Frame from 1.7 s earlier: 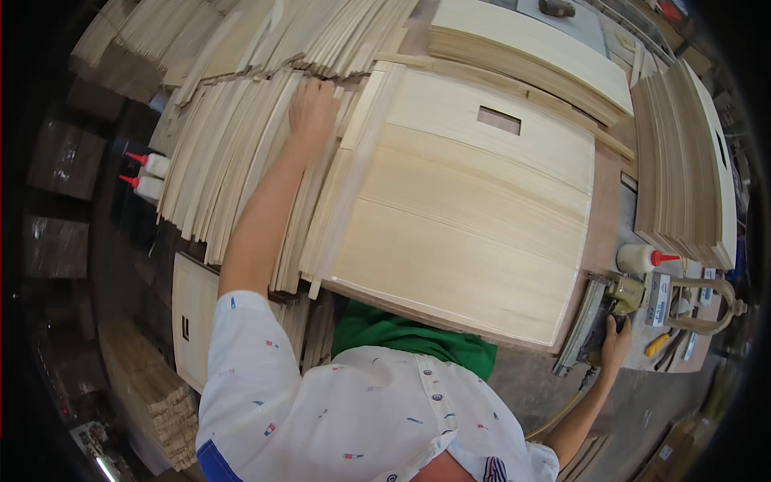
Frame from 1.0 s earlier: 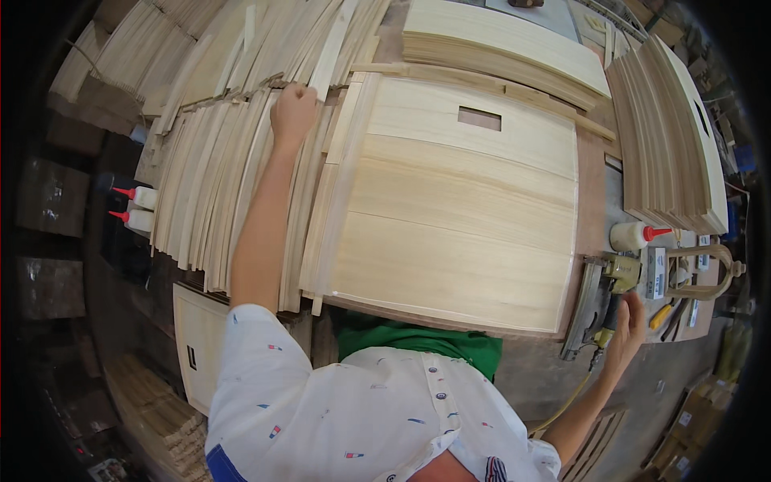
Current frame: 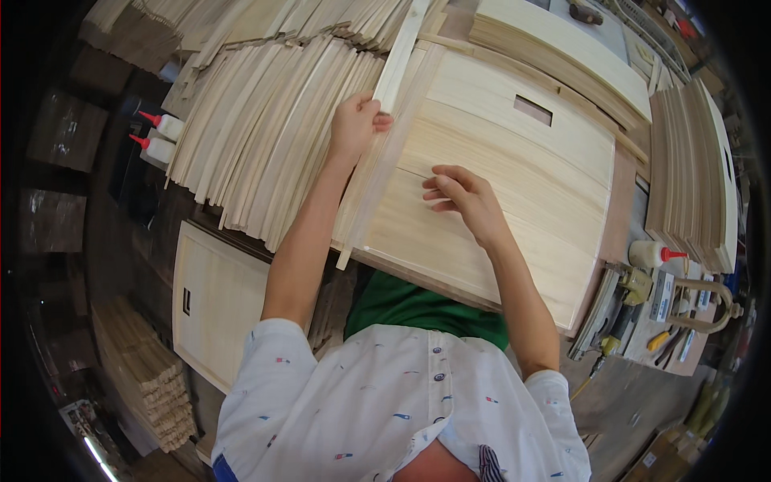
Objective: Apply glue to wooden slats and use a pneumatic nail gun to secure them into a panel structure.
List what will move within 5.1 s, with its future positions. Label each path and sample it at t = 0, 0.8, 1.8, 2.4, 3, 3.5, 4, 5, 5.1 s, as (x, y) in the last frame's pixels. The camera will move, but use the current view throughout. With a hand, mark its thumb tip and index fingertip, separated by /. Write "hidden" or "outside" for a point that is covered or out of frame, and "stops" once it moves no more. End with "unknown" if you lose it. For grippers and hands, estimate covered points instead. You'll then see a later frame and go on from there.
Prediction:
pale wooden slat: hidden (305, 107) (328, 97) (517, 165) (544, 96) (536, 93) (547, 100) (541, 93) (541, 93)
left hand: (376, 101)/(378, 98) (310, 122)/(304, 122) (289, 126)/(289, 121) (517, 161)/(521, 153) (525, 87)/(527, 82) (523, 85)/(524, 81) (517, 83)/(518, 80) (541, 100)/(546, 93) (543, 100)/(547, 94)
right hand: (442, 176)/(434, 170) (477, 214)/(467, 203) (504, 222)/(494, 210) (619, 211)/(616, 203) (624, 147)/(623, 148) (619, 141)/(618, 143) (613, 140)/(613, 140) (614, 323)/(622, 324) (615, 318)/(621, 319)

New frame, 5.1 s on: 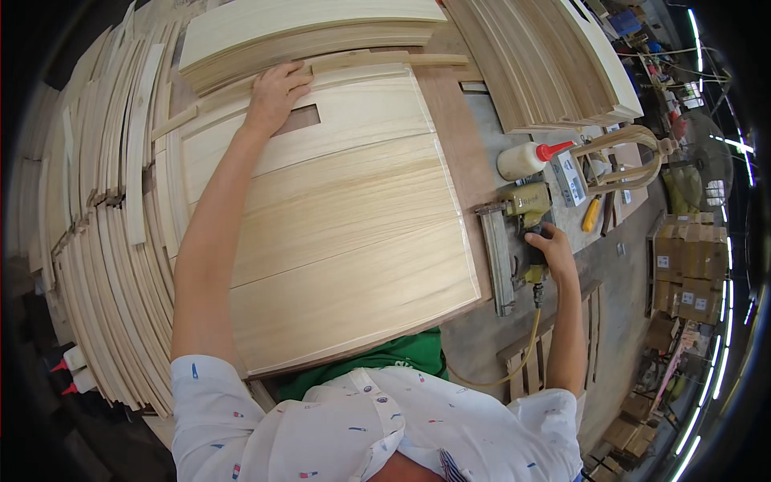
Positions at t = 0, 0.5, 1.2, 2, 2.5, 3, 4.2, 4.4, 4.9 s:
olive pneumatic nail gun: (518, 234) (518, 186) (430, 79) (400, 78) (204, 116) (230, 111) (509, 189) (550, 227) (546, 230)
pale wooden slat: (301, 82) (302, 82) (291, 86) (270, 100) (264, 97) (265, 100) (281, 92) stops
left hand: (307, 87)/(309, 77) (308, 86)/(302, 66) (307, 86)/(299, 65) (220, 152)/(197, 131) (224, 149)/(202, 130) (220, 150)/(198, 132) (207, 151)/(195, 140) (182, 196)/(175, 186) (150, 314)/(141, 313)
right hand: (528, 236)/(536, 228) (522, 187)/(523, 186) (428, 63)/(435, 71) (411, 57)/(421, 66) (190, 99)/(207, 95) (215, 96)/(231, 92) (522, 157)/(524, 157) (559, 201)/(562, 203) (556, 202)/(559, 207)

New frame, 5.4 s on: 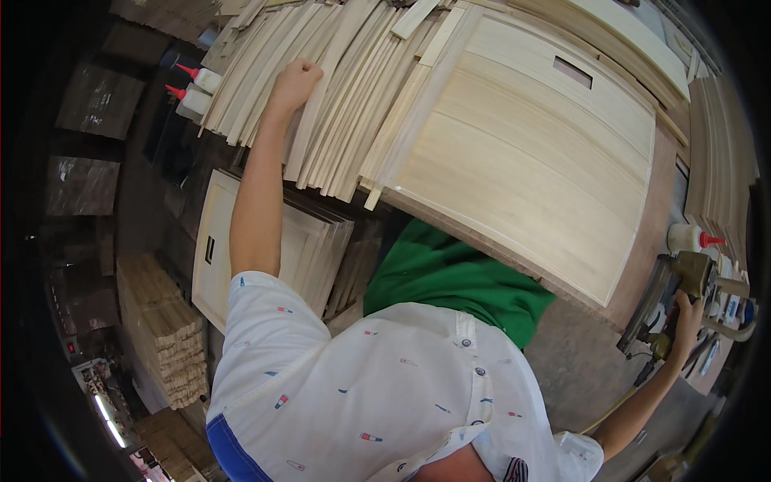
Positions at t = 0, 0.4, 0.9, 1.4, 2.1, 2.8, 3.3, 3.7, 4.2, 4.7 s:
olive pneumatic nail gun: (669, 301) (674, 293) (674, 297) (674, 295) (665, 306) (662, 316) (644, 345) (621, 350) (617, 343) (593, 313)
pale wooden slat: (324, 72) (393, 80) (527, 238) (522, 238) (520, 241) (510, 230) (508, 230) (504, 227) (493, 216) (506, 224)
left hand: (322, 72)/(318, 71) (394, 90)/(393, 68) (520, 249)/(535, 238) (511, 240)/(526, 230) (494, 235)/(517, 226) (577, 284)/(587, 282) (579, 286)/(588, 284) (580, 287)/(589, 285) (574, 281)/(575, 275) (407, 185)/(418, 164)
right hand: (684, 290)/(681, 302) (685, 284)/(684, 292) (688, 285)/(689, 294) (687, 283)/(686, 295) (679, 285)/(680, 288) (680, 286)/(680, 292) (652, 339)/(652, 345) (620, 350)/(622, 355) (621, 349)/(626, 347) (605, 322)/(615, 316)

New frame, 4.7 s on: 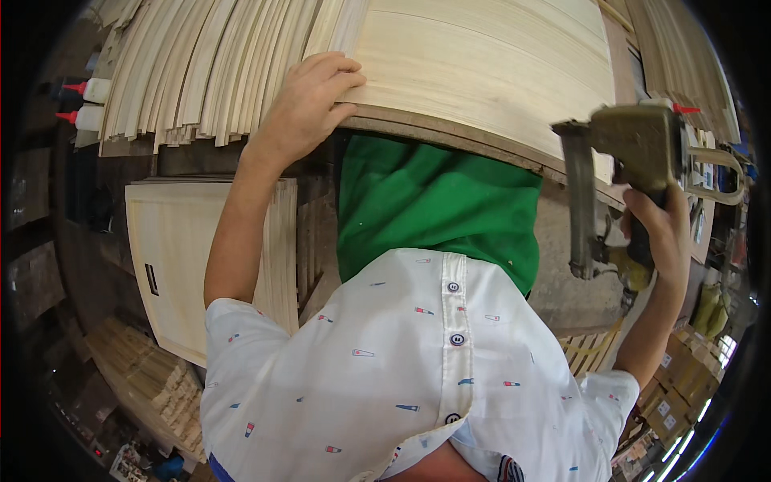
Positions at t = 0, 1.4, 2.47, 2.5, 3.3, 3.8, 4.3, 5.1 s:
olive pneumatic nail gun: (618, 187) (588, 160) (642, 181) (644, 181) (635, 181) (650, 173) stops
pale wooden slat: hidden hidden outside outside outside outside (579, 2) (614, 83)
pale wooden slat: (482, 119) (470, 119) (523, 120) stops
left hand: (350, 106)/(358, 76) (338, 106)/(343, 83) (322, 119)/(334, 92) (325, 118)/(336, 92) outside outside (557, 120)/(553, 107) (576, 167)/(575, 153)
right hand: (632, 194)/(634, 188) (588, 174)/(594, 168) (653, 175)/(648, 181) (653, 178)/(647, 183) (654, 194)/(662, 190) (635, 146)/(638, 132) (575, 88)/(592, 67) (611, 131)/(621, 121)

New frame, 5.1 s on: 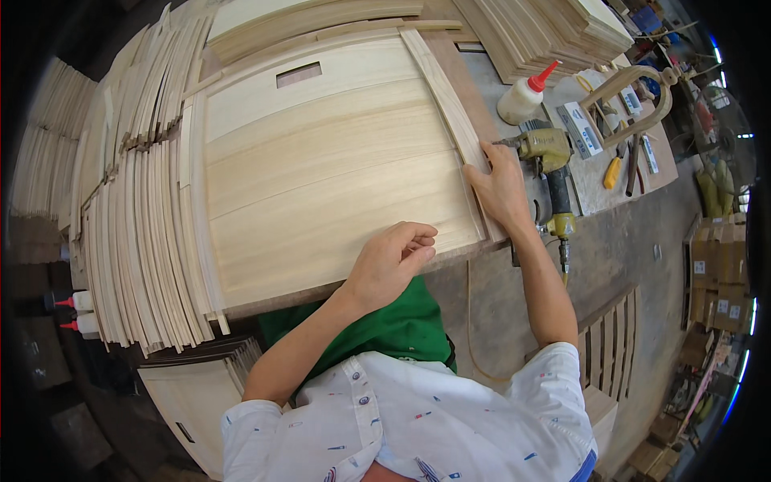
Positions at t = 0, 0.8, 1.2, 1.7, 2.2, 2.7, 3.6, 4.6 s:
olive pneumatic nail gun: (542, 178) (542, 178) (542, 178) (538, 181) (538, 152) (450, 32) (501, 68) (548, 267)
pale wooden slat: (452, 114) (460, 154) (452, 135) (452, 127) (447, 117) (448, 116) (451, 134) (469, 171)
left hand: (430, 251)/(430, 233) (417, 236)/(420, 220) (446, 136)/(448, 115) (457, 132)/(454, 110) (458, 129)/(456, 113) (457, 129)/(457, 117) (451, 126)/(454, 114) (468, 236)/(472, 219)
right hand: (473, 169)/(485, 145) (452, 166)/(469, 144) (451, 167)/(466, 150) (551, 167)/(565, 160) (541, 150)/(546, 153) (436, 14)/(447, 22) (494, 54)/(505, 63) (553, 266)/(561, 265)

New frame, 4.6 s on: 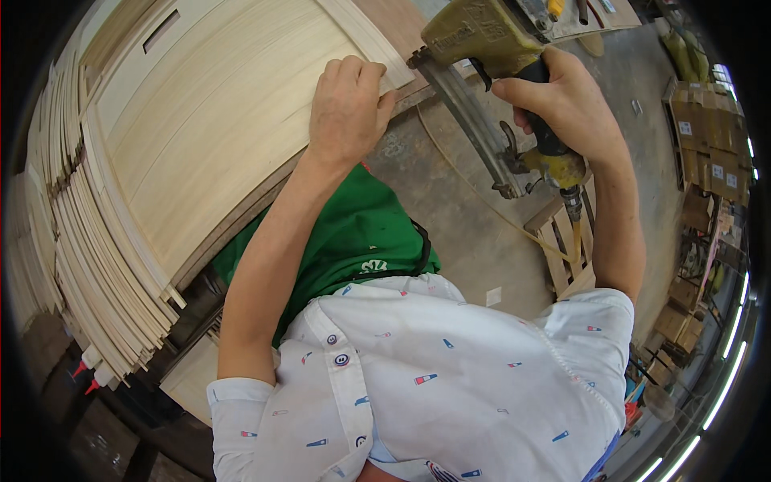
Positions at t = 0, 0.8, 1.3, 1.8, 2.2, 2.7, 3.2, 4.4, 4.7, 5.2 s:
olive pneumatic nail gun: (494, 90) (476, 91) (487, 90) outside outside outside outside (539, 133) (540, 130) (556, 126)
pale wooden slat: (349, 17) (355, 21) (351, 10) outside outside outside outside outside stops
left hand: (387, 93)/(383, 72) (394, 94)/(386, 70) (395, 103)/(387, 76) (378, 109)/(381, 75) (381, 109)/(384, 78) (382, 108)/(383, 77) (379, 109)/(384, 77) (480, 159)/(466, 144) (489, 160)/(471, 143) (425, 56)/(433, 40)
right hand: (501, 87)/(516, 90) (476, 94)/(496, 93) (490, 94)/(503, 92) outside outside outside outside (564, 151)/(538, 124) (566, 149)/(542, 133) (579, 141)/(565, 115)

